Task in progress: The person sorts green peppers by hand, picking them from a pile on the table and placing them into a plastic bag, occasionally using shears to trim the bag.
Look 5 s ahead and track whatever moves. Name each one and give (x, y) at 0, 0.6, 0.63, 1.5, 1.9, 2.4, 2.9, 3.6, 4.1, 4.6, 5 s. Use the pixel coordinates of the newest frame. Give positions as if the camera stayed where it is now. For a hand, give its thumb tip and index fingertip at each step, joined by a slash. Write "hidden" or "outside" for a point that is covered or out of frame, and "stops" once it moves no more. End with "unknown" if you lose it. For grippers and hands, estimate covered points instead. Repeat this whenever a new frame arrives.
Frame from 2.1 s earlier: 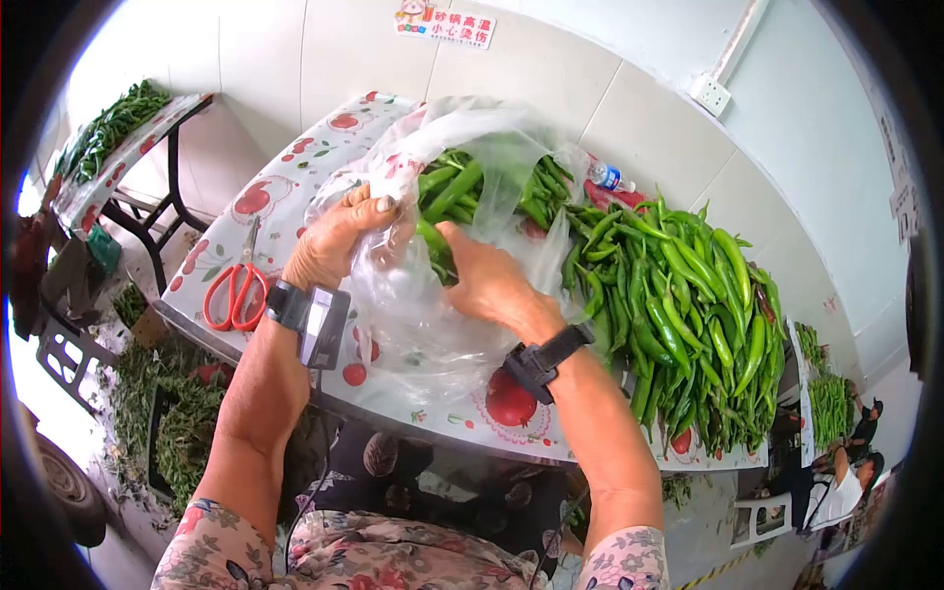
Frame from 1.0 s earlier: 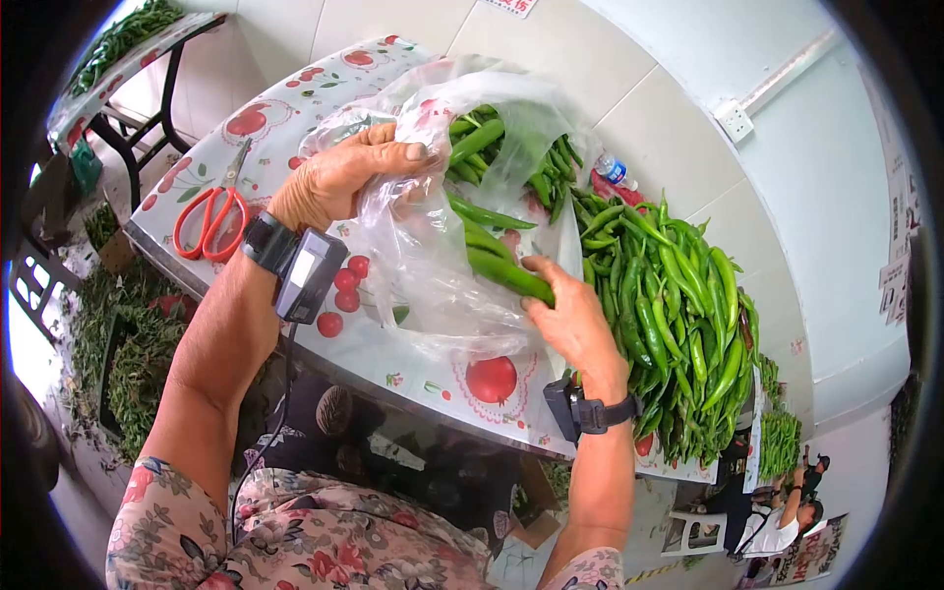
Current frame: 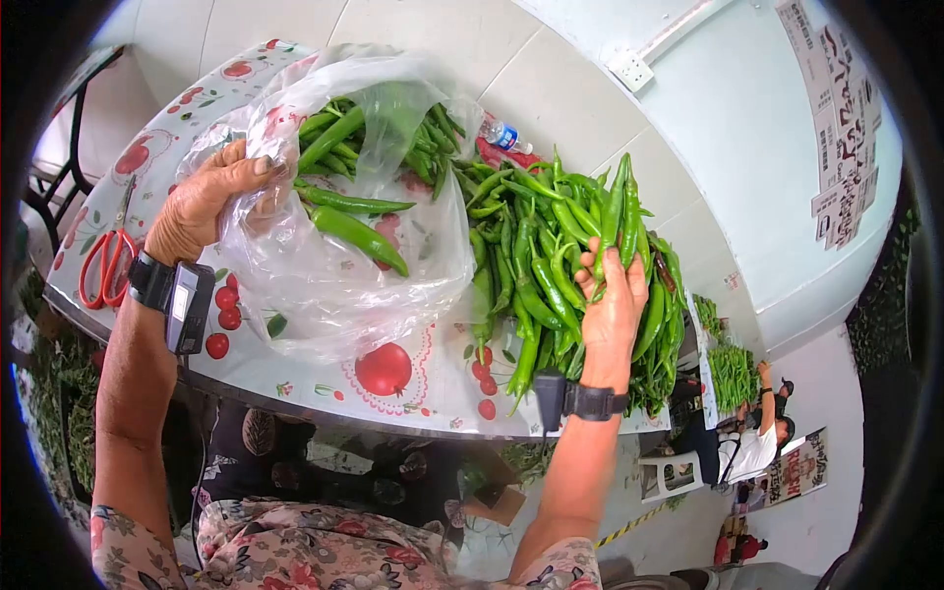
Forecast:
clear plastic bag of peppers: (351, 204) (344, 202) (345, 201) (347, 203) (348, 204) (345, 202) (311, 200) (353, 200) stops
handful of slender green peppers: (619, 214) (631, 199) (629, 196) (676, 236) (654, 234) hidden hidden hidden hidden hidden hidden
pair of large green peppers: (357, 229) (357, 229) (357, 229) (357, 229) (357, 229) (357, 229) (351, 223) (360, 213) (344, 234) (463, 238) (670, 206)
right hand: (607, 248)/(607, 238) (633, 227)/(652, 204) (631, 224)/(648, 201) (672, 244)/(688, 236) (660, 255)/(670, 246) (643, 221)/(645, 208) (355, 252)/(361, 220) (391, 252)/(398, 218) (371, 254)/(366, 233) (498, 266)/(493, 231) (658, 245)/(671, 233)

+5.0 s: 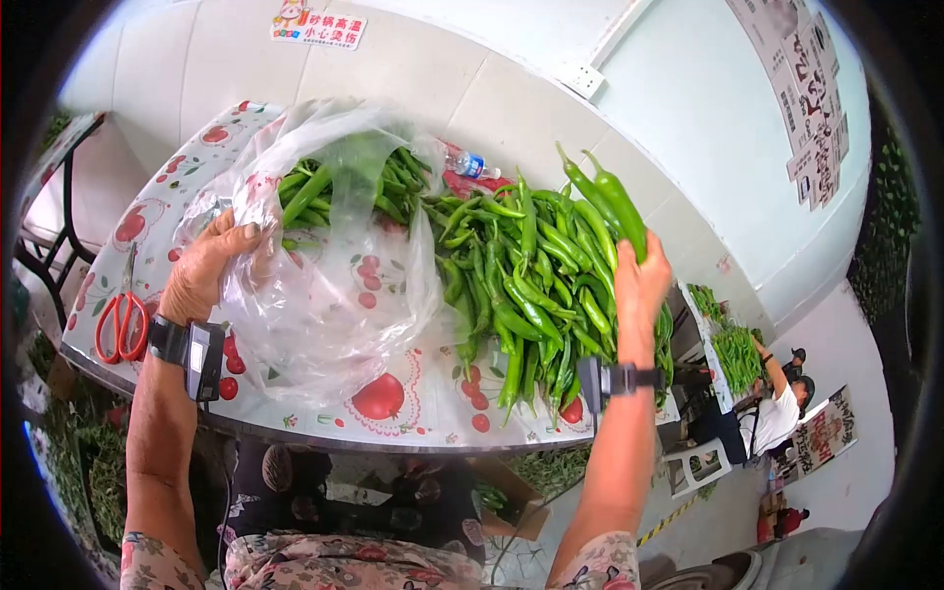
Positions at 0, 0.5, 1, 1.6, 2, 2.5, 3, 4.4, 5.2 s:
clear plastic bag of peppers: (330, 248) (332, 246) (339, 248) (338, 249) (338, 249) (332, 246) (323, 249) (288, 222) (290, 236)
pair of large green peppers: (612, 204) (551, 216) (620, 212) (613, 225) (612, 236) stops
thick green pepper: (307, 195) (307, 195) (307, 195) (307, 195) (307, 195) (307, 195) (307, 195) (298, 184) (285, 217)
left hand: (255, 223)/(269, 216) (249, 228)/(268, 214) (255, 233)/(272, 219) (253, 227)/(270, 219) (251, 228)/(270, 221) (250, 227)/(266, 217) (238, 215)/(255, 205) (238, 217)/(259, 208) (230, 216)/(255, 202)
right hand: (619, 242)/(631, 228) (570, 244)/(582, 227) (618, 239)/(634, 222) (617, 238)/(623, 225) (591, 234)/(598, 221) (554, 243)/(562, 224) (553, 220)/(556, 211) (313, 225)/(329, 187) (336, 247)/(328, 223)

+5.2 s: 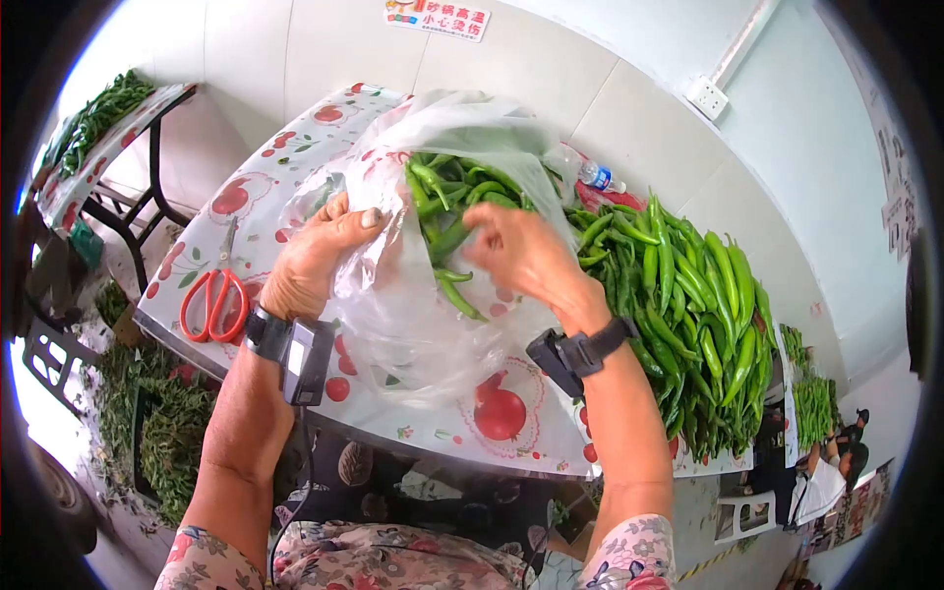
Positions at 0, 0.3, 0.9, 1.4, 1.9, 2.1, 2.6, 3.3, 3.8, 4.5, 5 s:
clear plastic bag of peppers: (440, 243) (457, 245) (477, 259) (479, 260) (472, 264) (472, 259) (448, 261) (431, 265) (447, 262) (452, 263) (458, 267)
thick green pepper: (450, 239) (450, 239) (488, 288) (595, 291) (705, 251) (694, 244) (685, 237) hidden hidden hidden hidden
long green pepper: hidden hidden hidden hidden hidden hidden hidden (457, 271) (465, 279) (475, 283) (507, 286)
left hand: (370, 212)/(396, 199) (366, 212)/(392, 192) (379, 212)/(400, 197) (378, 215)/(393, 192) (388, 225)/(407, 213) (387, 222)/(406, 211) (382, 223)/(403, 213) (379, 216)/(402, 213) (382, 220)/(410, 205) (386, 221)/(412, 205) (376, 221)/(403, 202)
right hand: (478, 256)/(469, 228) (467, 250)/(458, 220) (486, 299)/(478, 275) (598, 303)/(587, 273) (712, 280)/(720, 257) (691, 279)/(694, 257) (665, 262)/(665, 245) (461, 288)/(457, 251) (492, 303)/(484, 266) (503, 301)/(507, 282) (549, 287)/(547, 271)

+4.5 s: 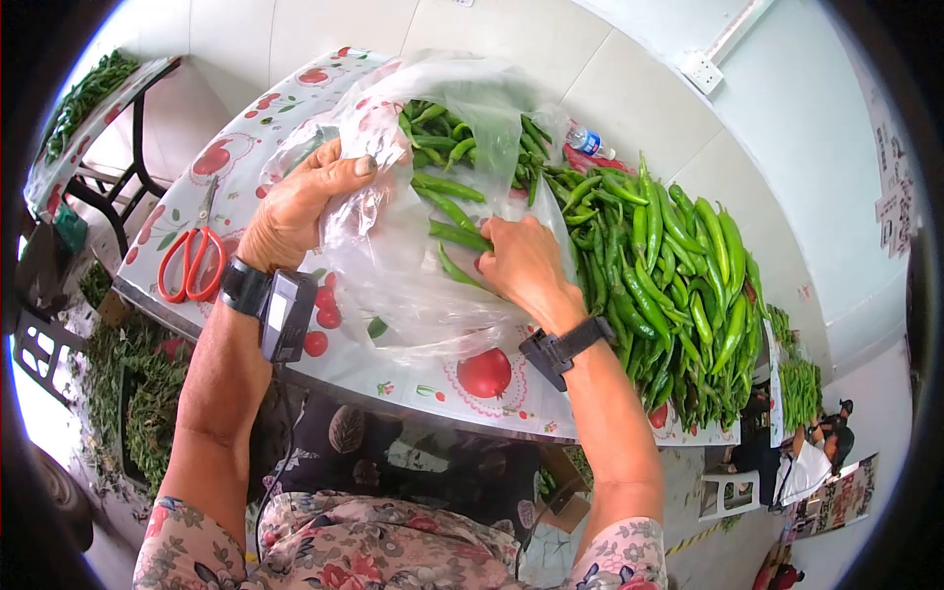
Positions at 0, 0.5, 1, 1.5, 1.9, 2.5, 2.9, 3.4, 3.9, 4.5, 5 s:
clear plastic bag of peppers: (437, 204) (443, 210) (466, 211) (454, 215) (461, 210) (494, 216) (491, 217) (479, 214) (494, 216) (478, 216) (457, 215)
long green pepper: (460, 236) (494, 234) (700, 320) (719, 412) (781, 346) (761, 284) (764, 281) (764, 281) (764, 281) (764, 281) hidden
light green pepper: hidden hidden hidden hidden hidden (730, 342) (723, 339) (728, 329) (746, 319) (743, 291) hidden
left hand: (368, 158)/(396, 147) (358, 160)/(387, 145) (356, 167)/(377, 149) (310, 177)/(321, 149) (316, 176)/(331, 149) (384, 176)/(415, 163) (381, 178)/(407, 163) (365, 178)/(386, 154) (385, 180)/(406, 162) (364, 177)/(386, 162) (365, 174)/(389, 155)
right hand: (489, 254)/(493, 236) (538, 236)/(535, 221) (730, 365)/(729, 349) (724, 454)/(727, 441) (777, 392)/(784, 381) (747, 315)/(747, 306) (747, 301)/(743, 303) (731, 329)/(744, 329) (740, 344)/(748, 342) (738, 310)/(751, 303) (751, 324)/(755, 315)

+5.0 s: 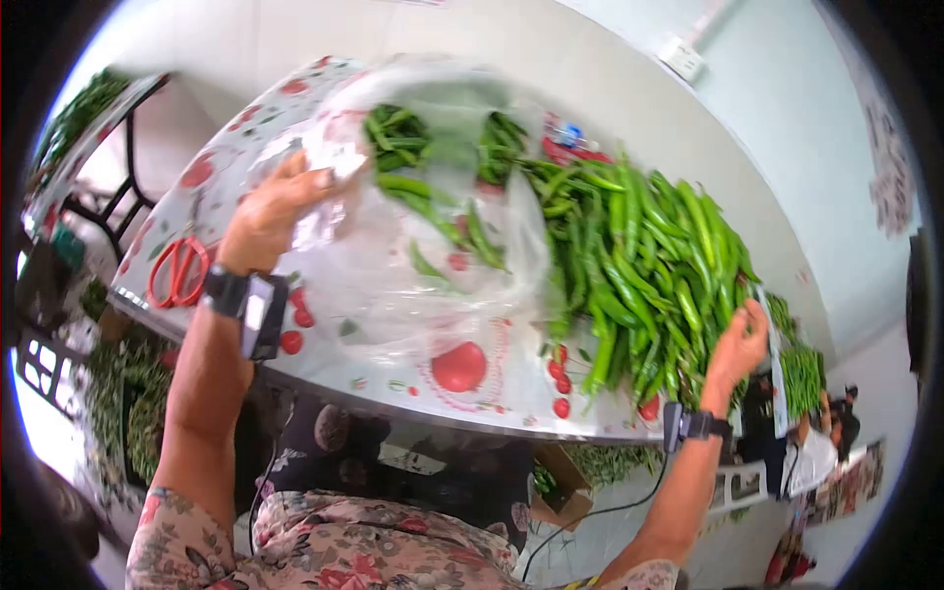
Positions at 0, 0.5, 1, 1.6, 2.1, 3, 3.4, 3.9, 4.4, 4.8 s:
clear plastic bag of peppers: (416, 209) (394, 208) (388, 189) (384, 201) (408, 204) (439, 203) (432, 197) (429, 202) (380, 202) (381, 200)
small bunch of light and dark green peppers: (416, 196) (416, 196) (423, 195) (451, 198) (475, 200) (702, 174) (658, 187) stops
left hand: (322, 176)/(350, 156) (330, 173)/(361, 159) (332, 174)/(366, 166) (334, 172)/(367, 164) (333, 177)/(364, 164) (344, 180)/(365, 174) (339, 178)/(363, 170) (336, 173)/(365, 162) (279, 166)/(328, 140) (291, 165)/(328, 147)
right hand: (741, 308)/(746, 298) (418, 228)/(415, 197) (428, 214)/(438, 183) (467, 220)/(475, 191) (495, 239)/(493, 197) (695, 205)/(708, 180) (660, 202)/(667, 182) (662, 216)/(673, 199) (412, 247)/(406, 218) (315, 219)/(312, 214)

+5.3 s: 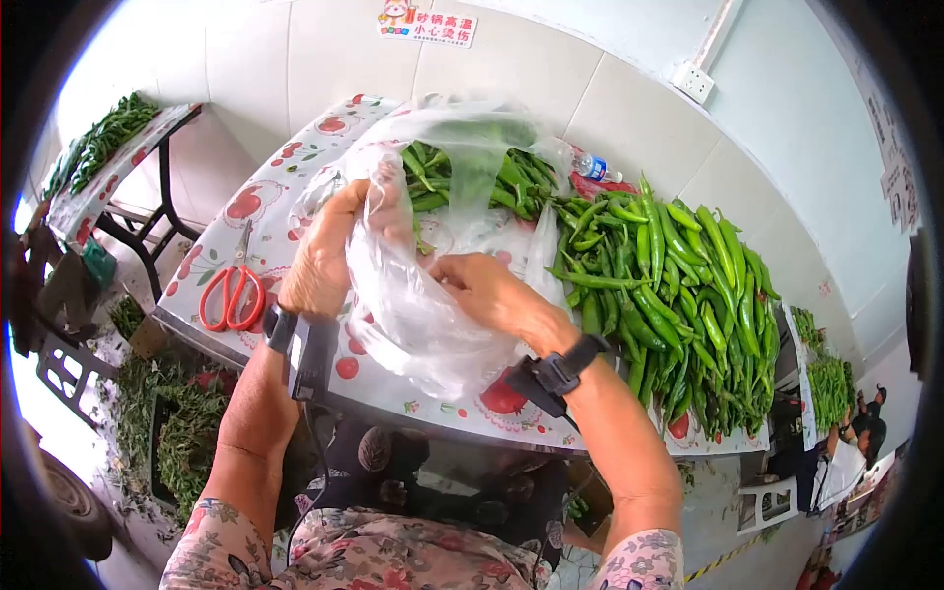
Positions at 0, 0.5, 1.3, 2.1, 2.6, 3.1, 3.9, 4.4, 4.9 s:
clear plastic bag of peppers: (450, 243) (442, 294) (402, 290) (373, 274) (395, 282) (394, 289) (392, 291) (393, 284) (414, 278)
handful of curved green peppers: hidden (423, 287) (380, 293) (396, 275) (405, 266) (373, 290) (394, 274) (393, 280) (397, 289)
left hand: (365, 185)/(390, 188) (330, 271)/(356, 262) (327, 323)/(351, 305) (346, 316)/(359, 269) (302, 320)/(327, 270) (277, 308)/(307, 285) (300, 305)/(319, 276) (302, 306)/(320, 269) (317, 304)/(325, 271)
right hand: (438, 293)/(433, 288) (472, 371)/(466, 365) (432, 298)/(430, 276) (373, 288)/(364, 259) (446, 249)/(449, 230) (388, 327)/(386, 310) (448, 265)/(445, 242) (427, 302)/(426, 264) (433, 301)/(425, 264)

